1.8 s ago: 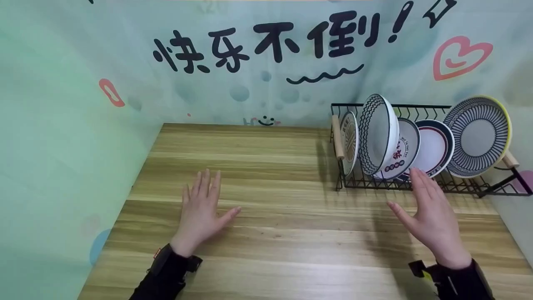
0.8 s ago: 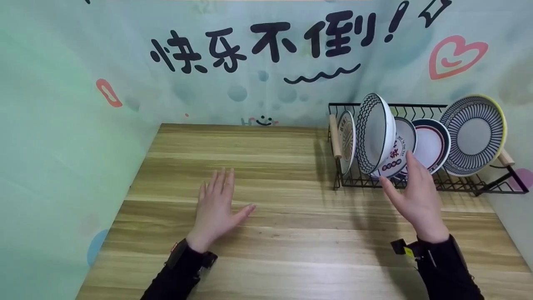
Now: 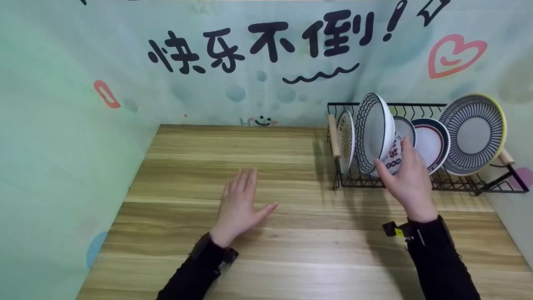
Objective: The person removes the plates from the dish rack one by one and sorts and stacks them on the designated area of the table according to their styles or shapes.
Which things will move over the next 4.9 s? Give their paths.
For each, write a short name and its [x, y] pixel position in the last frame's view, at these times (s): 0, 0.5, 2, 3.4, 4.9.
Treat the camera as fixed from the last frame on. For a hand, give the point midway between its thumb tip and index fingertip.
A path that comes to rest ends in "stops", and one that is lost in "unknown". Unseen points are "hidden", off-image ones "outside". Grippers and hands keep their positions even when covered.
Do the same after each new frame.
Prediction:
white deep plate with black wavy rim: [375, 133] [375, 133] [375, 133] [378, 133] [420, 123]
left hand: [264, 179] [274, 178] [291, 177] [299, 174] [304, 159]
right hand: [390, 143] [383, 134] [387, 133] [401, 127] [465, 123]

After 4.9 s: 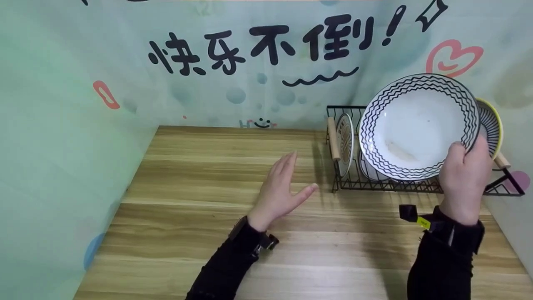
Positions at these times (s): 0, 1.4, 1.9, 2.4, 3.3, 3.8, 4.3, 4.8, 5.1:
white deep plate with black wavy rim: [419, 127] [362, 149] [347, 157] [337, 162] [331, 164] [325, 164] [317, 161] [297, 150] [285, 145]
left hand: [304, 161] [301, 156] [301, 156] [296, 160] [291, 163] [286, 162] [277, 159] [258, 151] [248, 148]
right hand: [463, 127] [402, 141] [384, 146] [372, 147] [364, 149] [359, 149] [361, 146] [375, 142] [380, 140]

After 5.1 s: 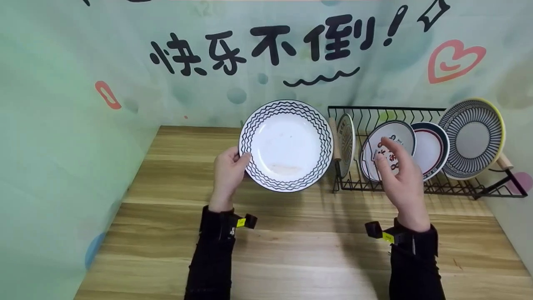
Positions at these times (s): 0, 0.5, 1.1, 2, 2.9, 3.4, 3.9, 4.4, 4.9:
white deep plate with black wavy rim: [286, 146] [268, 140] [254, 139] [224, 139] [210, 147] [210, 151] stops
left hand: [249, 148] [233, 146] [223, 148] [201, 155] [190, 160] [193, 164] [192, 165] stops
right hand: [381, 141] [387, 140] [391, 139] [402, 138] [411, 140] [413, 141] [417, 141] [420, 141] [422, 141]

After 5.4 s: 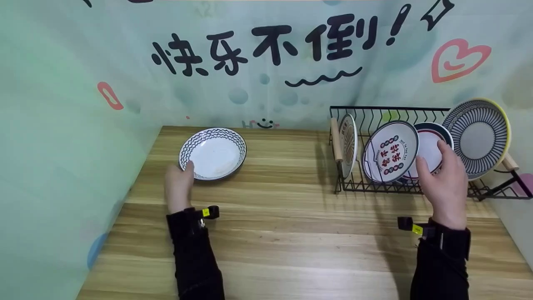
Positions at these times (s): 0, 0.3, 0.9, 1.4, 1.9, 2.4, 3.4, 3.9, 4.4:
left hand: [181, 159] [174, 151] [187, 140] [198, 141] [212, 138] [232, 139] [259, 143] [273, 149] [284, 154]
right hand: [429, 143] [431, 142] [442, 140] [449, 139] [455, 139] [464, 140] [494, 132] [506, 130] [509, 135]

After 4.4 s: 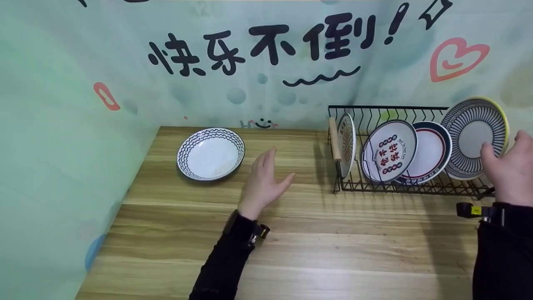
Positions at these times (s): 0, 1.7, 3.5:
blue striped plate with yellow rim: [475, 138] [475, 138] [497, 129]
left hand: [283, 154] [293, 164] [298, 162]
right hand: [508, 134] [502, 145] outside

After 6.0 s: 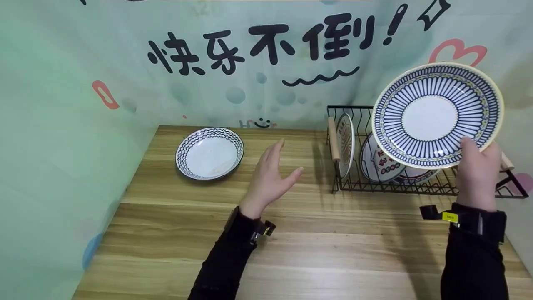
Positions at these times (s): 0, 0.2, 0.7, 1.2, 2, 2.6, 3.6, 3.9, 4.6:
blue striped plate with yellow rim: [436, 116] [426, 116] [398, 122] [375, 129] [346, 143] [333, 152] [325, 156] [322, 158] [318, 158]
right hand: [466, 124] [457, 121] [426, 125] [408, 127] [377, 139] [366, 144] [357, 147] [352, 150] [346, 151]

